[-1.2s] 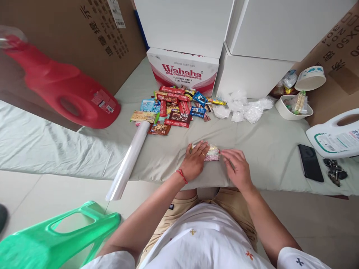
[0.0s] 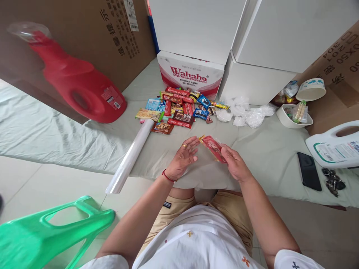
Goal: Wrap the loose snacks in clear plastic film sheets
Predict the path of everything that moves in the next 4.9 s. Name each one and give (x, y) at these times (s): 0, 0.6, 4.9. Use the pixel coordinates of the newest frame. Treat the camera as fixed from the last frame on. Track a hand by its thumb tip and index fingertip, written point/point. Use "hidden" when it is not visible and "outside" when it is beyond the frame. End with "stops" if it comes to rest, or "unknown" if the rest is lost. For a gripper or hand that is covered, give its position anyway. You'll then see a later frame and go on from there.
film-wrapped red and yellow snack bundle: (213, 148) (203, 165) (308, 115)
clear plastic film sheet: (223, 115) (223, 115) (212, 137)
left hand: (198, 158)/(197, 138) (202, 156)/(205, 149) (208, 136)/(204, 135)
right hand: (219, 149)/(210, 147) (204, 164)/(201, 162) unknown

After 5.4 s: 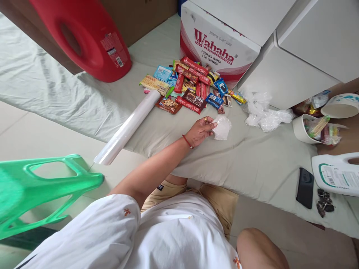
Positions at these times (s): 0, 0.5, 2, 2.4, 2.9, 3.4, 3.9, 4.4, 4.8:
left hand: (219, 124)/(212, 124) (219, 122)/(211, 125) (222, 126)/(216, 126) (223, 131)/(218, 127) (220, 123)/(212, 125) (220, 125)/(213, 126) (214, 120)/(208, 120) (210, 118)/(203, 120) (215, 124)/(206, 125)

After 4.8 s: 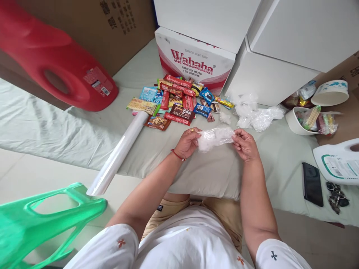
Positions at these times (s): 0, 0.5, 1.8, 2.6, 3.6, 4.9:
clear plastic film sheet: (215, 138) (215, 130) (227, 164) (198, 164) (187, 160) (215, 170)
left hand: (203, 135)/(195, 137) (211, 141)/(207, 134) (228, 159)/(225, 149) (186, 165)/(186, 168) (175, 169)/(178, 172) (211, 183)/(205, 188)
right hand: (232, 136)/(235, 135) (231, 131)/(235, 130) (229, 181)/(230, 183) (267, 167)/(264, 166) (300, 171)/(317, 176) (231, 173)/(233, 173)

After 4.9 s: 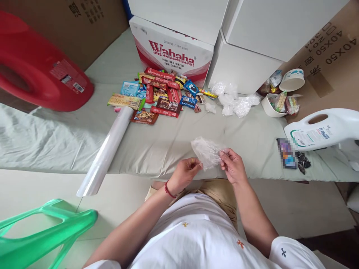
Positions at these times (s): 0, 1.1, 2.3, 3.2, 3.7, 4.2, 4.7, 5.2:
clear plastic film sheet: (207, 152) (209, 158) (207, 158) (204, 162) (194, 149) (202, 162) (199, 160) (187, 152)
left hand: (205, 164)/(200, 170) (201, 152)/(198, 154) (205, 168)/(197, 146) (188, 142)/(186, 150) (175, 137)/(178, 145) (186, 145)/(181, 154) (186, 142)/(190, 151) (158, 142)/(162, 143)
right hand: (221, 152)/(223, 154) (223, 159)/(223, 161) (225, 155)/(221, 159) (223, 157)/(221, 159) (206, 173)/(209, 157) (229, 151)/(230, 150) (217, 149)/(209, 150) (208, 146)/(208, 150)

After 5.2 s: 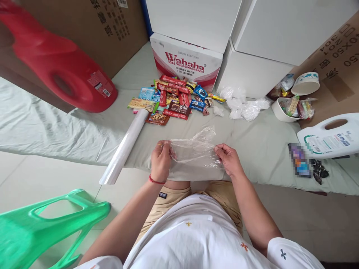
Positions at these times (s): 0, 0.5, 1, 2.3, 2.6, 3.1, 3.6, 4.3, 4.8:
clear plastic film sheet: (194, 152) (204, 154) (207, 155) (206, 147) (206, 146) (211, 148) (206, 144) (209, 146) (210, 151)
left hand: (168, 141)/(172, 142) (197, 143)/(196, 132) (183, 134)/(182, 145) (181, 130)/(178, 135) (184, 155)/(177, 153) (191, 144)/(191, 142) unknown
right hand: (214, 147)/(214, 151) (217, 152)/(216, 155) (229, 159)/(230, 152) unknown

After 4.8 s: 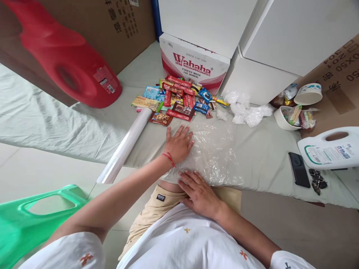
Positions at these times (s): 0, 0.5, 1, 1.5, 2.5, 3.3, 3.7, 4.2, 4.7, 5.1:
small dark blue snack packet: (201, 108) (200, 108) (206, 123) (204, 149) hidden hidden hidden hidden hidden hidden
blue cookie packet: (205, 95) (205, 95) (205, 95) (205, 95) (203, 148) stops
right hand: (181, 202)/(177, 183) (204, 117)/(202, 111) (203, 128)/(203, 118) (203, 117)/(204, 115) (203, 156)/(198, 142) (201, 157)/(199, 144) (199, 156)/(197, 143) (212, 159)/(210, 149) (215, 171)/(208, 171) (218, 169)/(206, 171)

